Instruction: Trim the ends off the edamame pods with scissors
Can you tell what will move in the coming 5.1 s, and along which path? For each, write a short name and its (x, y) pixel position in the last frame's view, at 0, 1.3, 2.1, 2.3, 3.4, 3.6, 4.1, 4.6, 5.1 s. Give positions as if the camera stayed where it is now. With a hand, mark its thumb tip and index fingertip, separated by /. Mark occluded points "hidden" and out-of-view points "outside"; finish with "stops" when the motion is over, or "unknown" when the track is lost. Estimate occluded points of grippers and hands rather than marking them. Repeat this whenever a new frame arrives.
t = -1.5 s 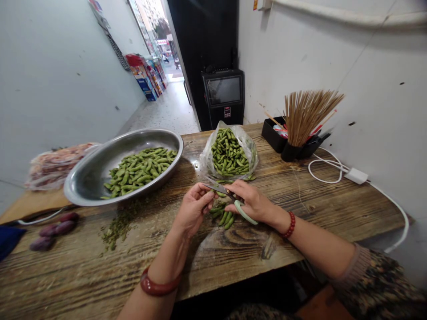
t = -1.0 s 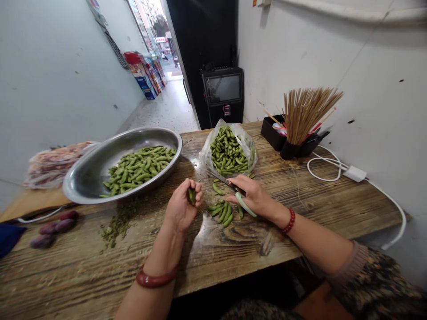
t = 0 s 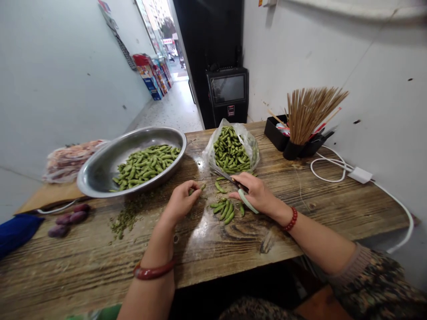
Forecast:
scissors with pale green handles: (238, 186) (232, 194) (232, 195) (235, 191) (232, 191) (231, 192) (240, 184) stops
green edamame pod: (220, 188) (220, 188) (220, 188) (220, 188) (220, 188) (220, 188) (220, 188) (220, 182) (209, 181)
left hand: (205, 192)/(201, 193) (218, 192)/(216, 187) (219, 192)/(216, 193) (215, 189)/(212, 190) (211, 185)/(210, 186) (209, 183)/(210, 186) (209, 183)/(206, 186) (223, 186)/(220, 188) (218, 184)/(213, 182)
right hand: (231, 196)/(229, 180) (228, 209)/(222, 187) (228, 208)/(222, 189) (228, 203)/(225, 186) (229, 204)/(223, 185) (228, 205)/(222, 186) (232, 193)/(230, 176) stops

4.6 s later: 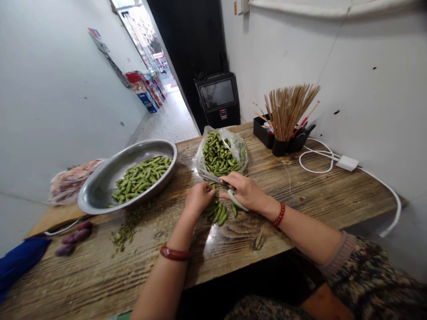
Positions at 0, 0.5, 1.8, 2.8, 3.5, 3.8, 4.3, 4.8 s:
green edamame pod: (212, 187) (198, 188) (198, 193) (195, 187) (183, 192) (194, 189) hidden hidden
green edamame pod: hidden hidden hidden hidden (214, 182) (214, 182) (212, 181) (196, 186)
left hand: (216, 190)/(213, 192) (206, 190)/(203, 188) (210, 192)/(211, 193) (200, 188)/(197, 185) (182, 183)/(185, 183) (206, 185)/(206, 184) (212, 184)/(215, 182) (208, 186)/(205, 186)
right hand: (222, 197)/(219, 181) (221, 198)/(218, 180) (220, 207)/(213, 190) (219, 207)/(215, 185) (221, 196)/(220, 179) stops

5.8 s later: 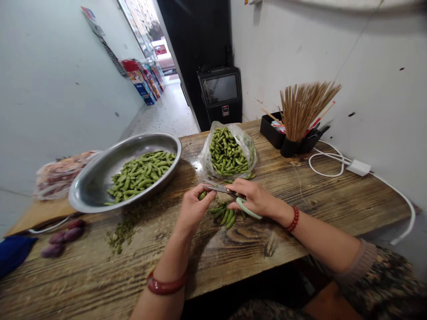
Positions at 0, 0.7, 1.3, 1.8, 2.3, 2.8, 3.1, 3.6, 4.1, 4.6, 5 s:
scissors with pale green handles: (234, 195) (234, 193) (233, 196) (237, 190) (240, 185) (239, 186) (239, 186) (237, 188) (236, 190) (236, 195) (235, 196)
green edamame pod: (203, 195) (200, 193) (203, 194) (201, 204) hidden hidden hidden hidden hidden hidden hidden
green edamame pod: hidden hidden hidden (219, 209) (219, 209) (219, 209) (218, 210) (209, 194) (198, 192) (204, 196) (204, 196)
left hand: (217, 193)/(217, 192) (214, 190)/(209, 189) (218, 191)/(212, 190) (210, 189)/(206, 186) (222, 201)/(222, 202) (217, 215)/(221, 213) (215, 218)/(216, 219) (211, 194)/(213, 195) (211, 193)/(209, 187) (219, 195)/(216, 194) (218, 196)/(217, 194)
right hand: (230, 208)/(224, 190) (229, 211)/(223, 186) (228, 213)/(222, 191) (231, 205)/(227, 186) (232, 198)/(229, 181) (232, 199)/(229, 182) (232, 199)/(229, 183) (231, 201)/(228, 184) (230, 206)/(226, 186) (230, 213)/(224, 188) (229, 216)/(222, 191)

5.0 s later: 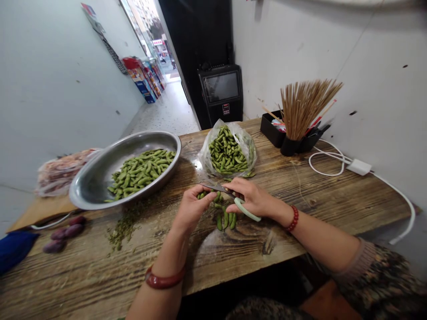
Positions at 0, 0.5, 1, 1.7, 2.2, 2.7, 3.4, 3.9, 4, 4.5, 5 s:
scissors with pale green handles: (234, 195) (237, 188) (234, 194) (231, 194) (230, 193) (229, 195) (238, 178) (240, 177) stops
left hand: (217, 194)/(216, 192) (216, 191)/(215, 189) (219, 194)/(216, 192) (210, 189)/(204, 189) (213, 189)/(207, 190) (211, 188)/(207, 191) (213, 193)/(211, 194) (215, 205)/(216, 206) (213, 200)/(209, 201) (220, 201)/(218, 198) (219, 193)/(214, 197)
right hand: (228, 214)/(221, 189) (228, 200)/(226, 183) (228, 209)/(221, 187) (227, 210)/(220, 188) (226, 210)/(220, 187) (225, 207)/(220, 189) (231, 190)/(231, 174) (232, 188)/(232, 172) (233, 187)/(233, 171) stops

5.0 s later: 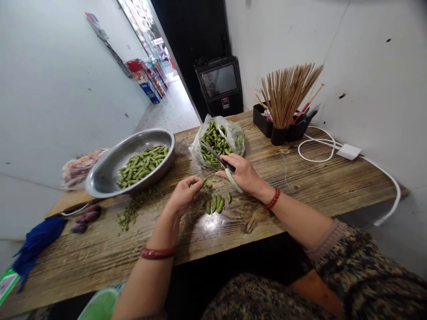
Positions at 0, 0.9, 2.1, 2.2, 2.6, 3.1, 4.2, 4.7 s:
scissors with pale green handles: (225, 165) (225, 169) (221, 168) (220, 171) (223, 174) (218, 181) (220, 178) (216, 182)
green edamame pod: (203, 183) (204, 184) (194, 184) (199, 187) (192, 184) (191, 184) (186, 182) (187, 183)
left hand: (206, 182)/(202, 186) (214, 186)/(214, 188) (205, 181)/(208, 182) (212, 186)/(214, 184) (205, 181)/(204, 183) (203, 180)/(203, 181) (198, 179)/(197, 178) (198, 179)/(197, 179)
right hand: (216, 174)/(217, 160) (219, 175)/(214, 167) (216, 178)/(214, 171) (216, 181)/(212, 174) (215, 180)/(213, 168) (214, 196)/(209, 178) (213, 191)/(212, 176) (213, 197)/(208, 179)

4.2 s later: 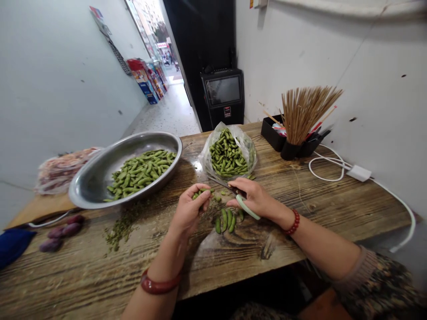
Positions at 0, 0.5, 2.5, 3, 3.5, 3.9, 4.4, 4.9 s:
scissors with pale green handles: (235, 191) (231, 196) (242, 176) (245, 173) (246, 173) (245, 174) (245, 176) (244, 180)
green edamame pod: (218, 225) (218, 225) (218, 225) (218, 225) (218, 225) (218, 225) (218, 225) (222, 217)
left hand: (212, 191)/(210, 190) (213, 192)/(211, 191) (152, 154)/(138, 140) (224, 181)/(227, 183) (229, 182)/(228, 185) (216, 192)/(213, 184) (214, 198)/(219, 199) (226, 219)/(225, 219)
right hand: (227, 206)/(226, 188) (227, 212)/(222, 192) (235, 186)/(235, 172) (236, 181)/(237, 167) (236, 181)/(237, 168) (236, 183)/(236, 169) (235, 184)/(236, 172) (233, 187)/(234, 175)

